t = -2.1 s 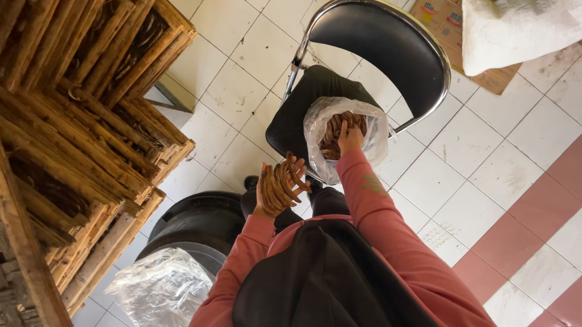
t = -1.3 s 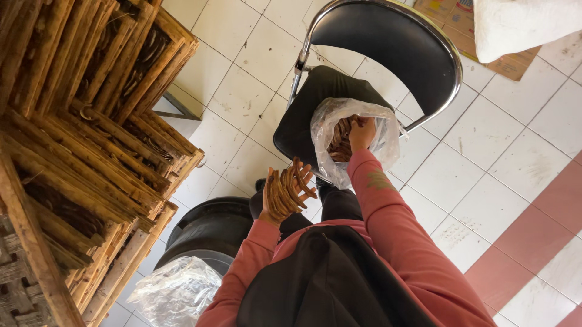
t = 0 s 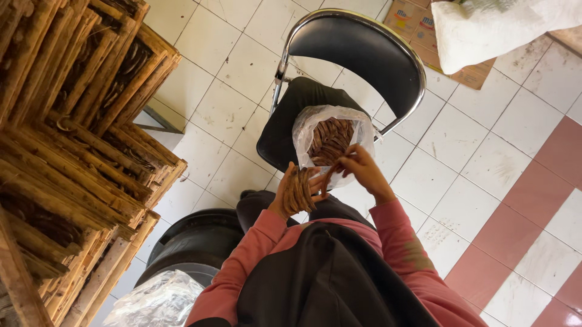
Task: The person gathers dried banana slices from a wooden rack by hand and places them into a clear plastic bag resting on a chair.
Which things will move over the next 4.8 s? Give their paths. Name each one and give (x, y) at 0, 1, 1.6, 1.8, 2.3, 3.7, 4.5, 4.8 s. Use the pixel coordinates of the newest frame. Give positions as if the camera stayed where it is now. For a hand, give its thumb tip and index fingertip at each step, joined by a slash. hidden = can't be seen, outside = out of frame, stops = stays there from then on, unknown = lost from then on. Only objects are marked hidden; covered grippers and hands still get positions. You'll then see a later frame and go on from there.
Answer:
bunch of dried banana slices: (298, 190) (285, 185) (301, 189) (300, 190) (292, 190) (317, 129) (304, 128) (295, 128)
clear plastic bag: (333, 143) (333, 143) (333, 143) (333, 143) (333, 143) (339, 155) (341, 143) (341, 143)
left hand: (290, 161)/(320, 168) (268, 160)/(305, 155) (289, 158)/(324, 162) (292, 162)/(330, 170) (287, 162)/(322, 164) (303, 100)/(340, 106) (305, 122)/(307, 111) (302, 120)/(300, 109)
right hand: (344, 159)/(344, 155) (352, 117)/(356, 113) (321, 175)/(319, 164) (331, 173)/(331, 167) (346, 120)/(347, 117) (335, 123)/(338, 101) (336, 125)/(333, 119) (330, 125)/(336, 121)

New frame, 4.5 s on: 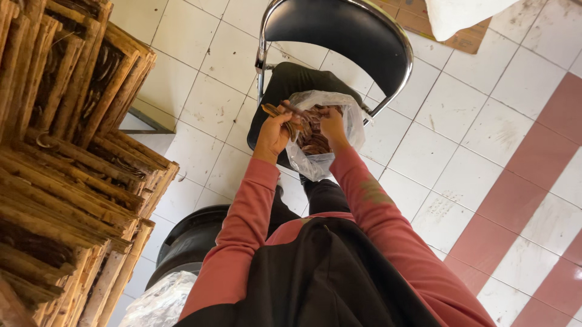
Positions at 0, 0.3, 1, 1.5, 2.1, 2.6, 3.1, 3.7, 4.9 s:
bunch of dried banana slices: (287, 119) (279, 120) (301, 114) (277, 115) (291, 109) (291, 109) (287, 110) (286, 111) (276, 114)
left hand: (288, 112)/(289, 101) (285, 111)/(282, 99) (311, 120)/(307, 107) (301, 123)/(277, 109) (297, 112)/(290, 103) (301, 115)/(292, 103) (299, 117)/(288, 105) (297, 114)/(295, 107) (281, 117)/(282, 109)

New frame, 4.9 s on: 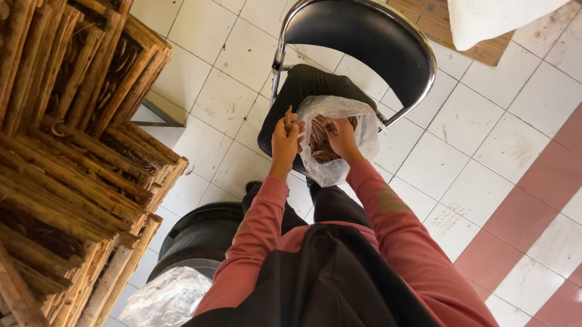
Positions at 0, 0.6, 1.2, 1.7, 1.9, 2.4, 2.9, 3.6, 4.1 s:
bunch of dried banana slices: (290, 121) (302, 132) hidden hidden hidden hidden hidden hidden hidden
clear plastic bag: (337, 137) (338, 136) (340, 138) (337, 137) (338, 136) (336, 133) (324, 190) hidden hidden
left hand: (295, 125)/(296, 117) (304, 135)/(306, 124) (342, 156)/(345, 135) (303, 139)/(294, 119) (300, 137)/(293, 118) (308, 142)/(295, 126) (293, 204)/(283, 182) outside outside
right hand: (329, 131)/(326, 123) (322, 128)/(324, 127) (355, 163)/(346, 149) (327, 128)/(327, 126) (325, 129)/(326, 123) (316, 130)/(320, 127) (312, 193)/(309, 187) outside outside

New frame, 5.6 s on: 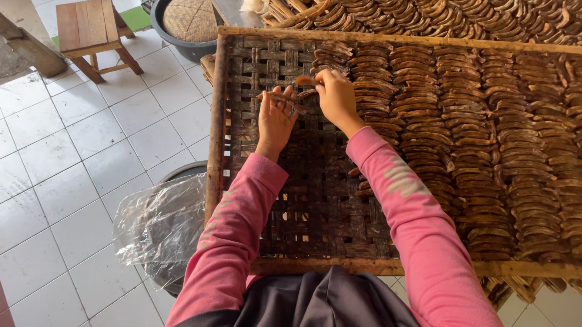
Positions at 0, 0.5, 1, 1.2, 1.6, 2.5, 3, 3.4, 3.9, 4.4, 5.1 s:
left hand: (263, 93)/(279, 85) (266, 96)/(285, 88) (265, 94)/(285, 87) (263, 94)/(284, 87) (259, 94)/(284, 86) (264, 94)/(289, 86) (264, 94)/(293, 88) (263, 95)/(292, 90) (262, 95)/(289, 89) (251, 97)/(289, 88) (250, 99)/(289, 88)
right hand: (316, 86)/(316, 81) (292, 93)/(294, 86) (293, 93)/(291, 84) (296, 89)/(291, 85) (313, 91)/(308, 90) (293, 83)/(298, 83) (290, 83)/(292, 83) (302, 71)/(301, 71) (321, 88)/(319, 81) (288, 77)/(293, 73) (307, 80)/(302, 77)

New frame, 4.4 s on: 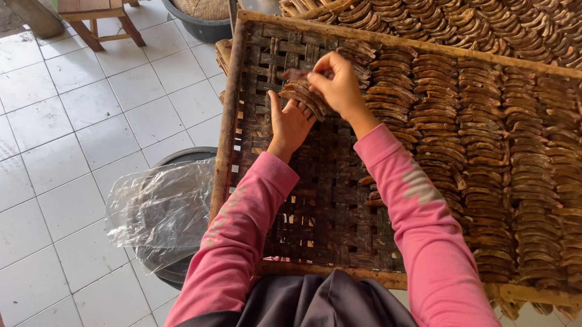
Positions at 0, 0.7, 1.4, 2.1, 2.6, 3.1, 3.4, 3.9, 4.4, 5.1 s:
bunch of dried banana slices: (304, 97) (304, 97) (304, 100) (304, 104) (308, 105) (312, 106) (313, 106) (333, 108) (521, 259) outside
left hand: (269, 91)/(307, 86) (267, 93)/(307, 86) (268, 93)/(306, 88) (266, 93)/(312, 86) (269, 94)/(309, 91) (272, 91)/(318, 95) (274, 91)/(320, 95) (300, 88)/(345, 90) (534, 209)/(565, 256) outside
right hand: (311, 75)/(316, 71) (328, 80)/(324, 76) (337, 77)/(334, 77) (302, 111)/(299, 103) (309, 72)/(303, 68) (345, 71)/(340, 71) (331, 70)/(331, 63) (337, 105)/(340, 95) (542, 297)/(574, 302) outside

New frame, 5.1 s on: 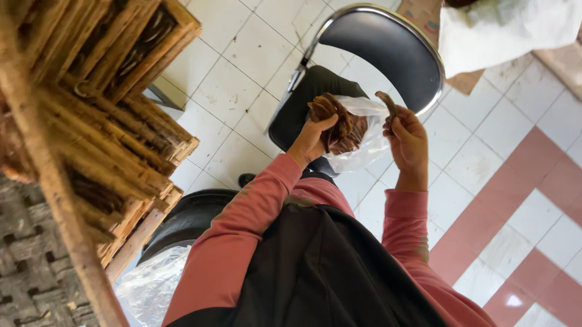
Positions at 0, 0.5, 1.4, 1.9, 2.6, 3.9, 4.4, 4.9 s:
bunch of dried banana slices: (333, 121) (311, 114) (312, 96) (312, 93) (319, 97) (327, 102) (320, 101) (330, 99)
left hand: (335, 115)/(338, 105) (322, 121)/(319, 113) (323, 105)/(317, 93) (324, 100)/(319, 91) (328, 105)/(322, 96) (332, 110)/(327, 106) (322, 105)/(316, 95) (329, 109)/(328, 100)
right hand: (394, 120)/(392, 109) (337, 121)/(337, 113) (333, 98)/(325, 99) (326, 118)/(326, 114) (327, 104)/(326, 104) (342, 105)/(333, 105) (332, 122)/(330, 119) (338, 103)/(331, 104)

